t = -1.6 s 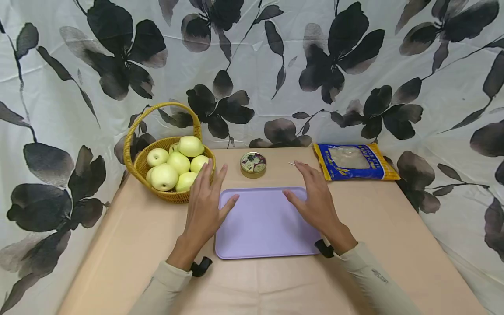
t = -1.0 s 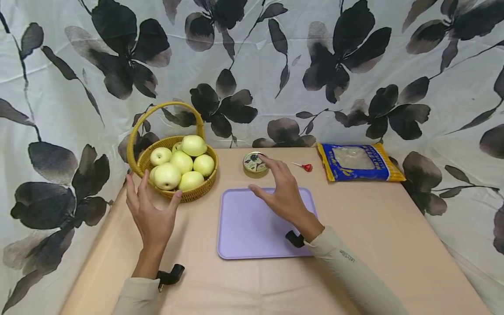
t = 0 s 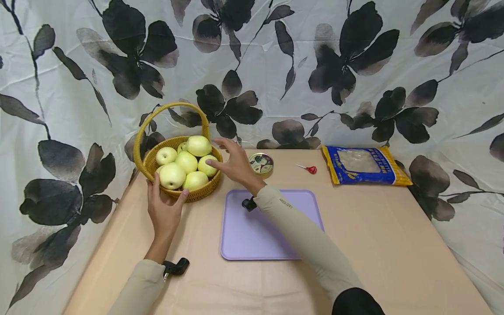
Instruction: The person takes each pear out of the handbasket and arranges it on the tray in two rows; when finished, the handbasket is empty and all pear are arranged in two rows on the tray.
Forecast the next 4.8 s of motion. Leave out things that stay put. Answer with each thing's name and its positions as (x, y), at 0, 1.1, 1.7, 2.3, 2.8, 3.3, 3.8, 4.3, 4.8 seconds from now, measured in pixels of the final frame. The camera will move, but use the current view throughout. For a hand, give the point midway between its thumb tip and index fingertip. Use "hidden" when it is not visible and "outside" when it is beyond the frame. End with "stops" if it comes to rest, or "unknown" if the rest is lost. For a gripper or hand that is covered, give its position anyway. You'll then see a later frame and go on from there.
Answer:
pale green pear: (198, 146) (198, 144) (216, 154) (238, 190) (237, 194) (233, 202) stops
right hand: (207, 150) (194, 143) (215, 154) (235, 190) (232, 194) (228, 189) (193, 174) (167, 172) (165, 173)

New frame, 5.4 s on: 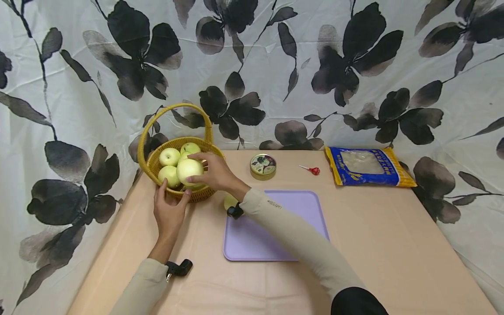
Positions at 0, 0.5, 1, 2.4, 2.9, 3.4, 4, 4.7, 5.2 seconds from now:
pale green pear: (190, 171) (224, 170) (255, 183) (261, 201) stops
pale green pear: (186, 158) (186, 158) (186, 158) (186, 158) (186, 158) (186, 158) (188, 163) (188, 157) (201, 156)
right hand: (184, 168) (221, 169) (253, 182) (251, 186) (214, 166) (186, 155) (182, 159) (182, 153) (198, 153)

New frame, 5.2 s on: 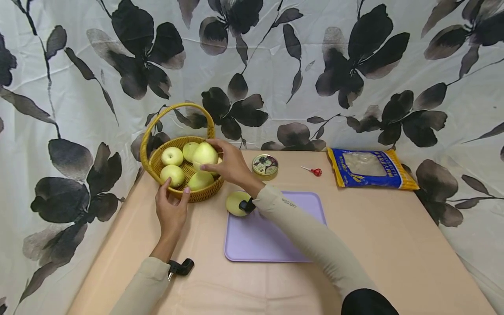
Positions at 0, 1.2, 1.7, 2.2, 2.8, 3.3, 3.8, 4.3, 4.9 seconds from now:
pale green pear: (205, 157) (294, 195) (291, 202) stops
right hand: (201, 153) (293, 189) (290, 195) (287, 190) (234, 165) (210, 157) (207, 161) stops

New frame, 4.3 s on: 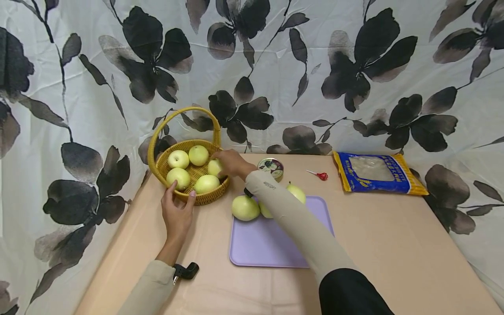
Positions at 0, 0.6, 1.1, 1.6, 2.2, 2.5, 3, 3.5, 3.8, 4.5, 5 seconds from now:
pale green pear: (217, 168) (216, 165) (220, 166) (243, 172) (289, 185) (311, 192) (319, 202) stops
right hand: (212, 168) (212, 164) (216, 165) (241, 172) (290, 185) (313, 193) (321, 201) (319, 200) (308, 188) (243, 168) (209, 173)

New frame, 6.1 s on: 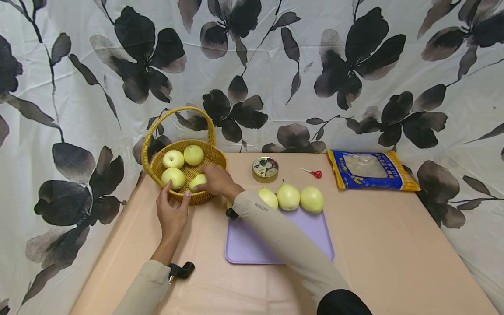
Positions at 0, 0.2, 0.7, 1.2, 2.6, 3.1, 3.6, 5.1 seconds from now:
pale green pear: (201, 183) (200, 182) (199, 178) (209, 180) (241, 234) (239, 237) stops
right hand: (194, 184) (194, 183) (193, 173) (203, 176) (237, 235) (233, 239) (234, 239) (191, 163)

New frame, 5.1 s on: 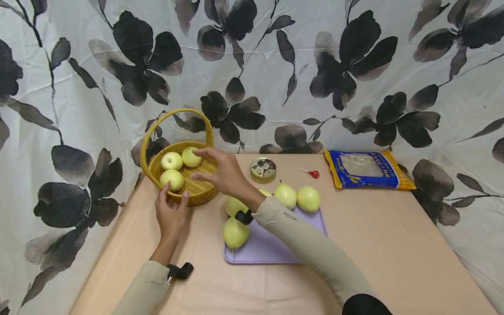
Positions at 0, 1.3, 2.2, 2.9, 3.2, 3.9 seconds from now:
pale green pear: (172, 180) (171, 180) (171, 176) (172, 164) (179, 163) (223, 188)
right hand: (189, 164) (168, 170) (170, 172) (170, 159) (178, 159) (224, 186)

